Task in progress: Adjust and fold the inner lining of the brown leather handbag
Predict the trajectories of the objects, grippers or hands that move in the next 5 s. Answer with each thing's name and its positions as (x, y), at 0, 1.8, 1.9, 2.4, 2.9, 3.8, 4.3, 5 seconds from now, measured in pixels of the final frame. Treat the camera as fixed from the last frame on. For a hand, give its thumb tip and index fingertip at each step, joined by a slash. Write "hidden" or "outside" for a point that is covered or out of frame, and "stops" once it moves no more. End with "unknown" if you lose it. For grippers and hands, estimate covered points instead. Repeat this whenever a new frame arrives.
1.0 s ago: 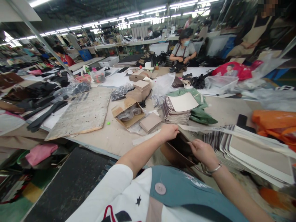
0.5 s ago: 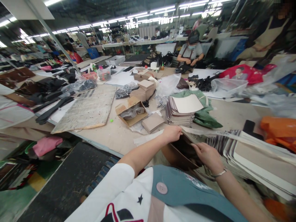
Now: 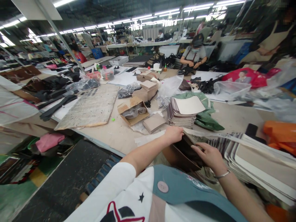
left hand: (183, 134)/(181, 134) (171, 134)/(174, 127) (172, 135)/(175, 128) (182, 135)/(181, 134) (184, 133)/(181, 132) (186, 134)/(183, 127) unknown
right hand: (192, 147)/(194, 146) (187, 140)/(189, 144) (187, 141)/(190, 145) (189, 140)/(191, 144) (191, 139)/(191, 143) (188, 133)/(190, 136) (188, 136)/(190, 138) (186, 136)/(188, 139)

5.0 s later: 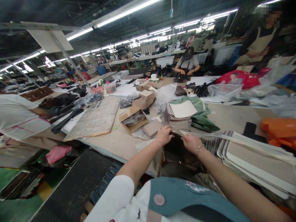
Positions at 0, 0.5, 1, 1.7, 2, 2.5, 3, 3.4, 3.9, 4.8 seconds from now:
brown leather handbag: (179, 158) (179, 158) (178, 156) (179, 154) (178, 154) (177, 155) (177, 154) (176, 153) (176, 154) (172, 153)
left hand: (174, 136)/(172, 133) (175, 136)/(173, 134) (175, 134)/(175, 134) (176, 134)/(174, 133) (176, 137)/(174, 129) (175, 133)/(175, 132) (175, 135)/(175, 131) (172, 133)/(173, 132) (172, 133)/(174, 132) (171, 130)/(171, 130)
right hand: (181, 138)/(184, 140) (182, 138)/(184, 140) (183, 137)/(185, 140) (180, 135)/(181, 137) (180, 135)/(182, 137) (181, 134)/(182, 136) (179, 133)/(180, 135) stops

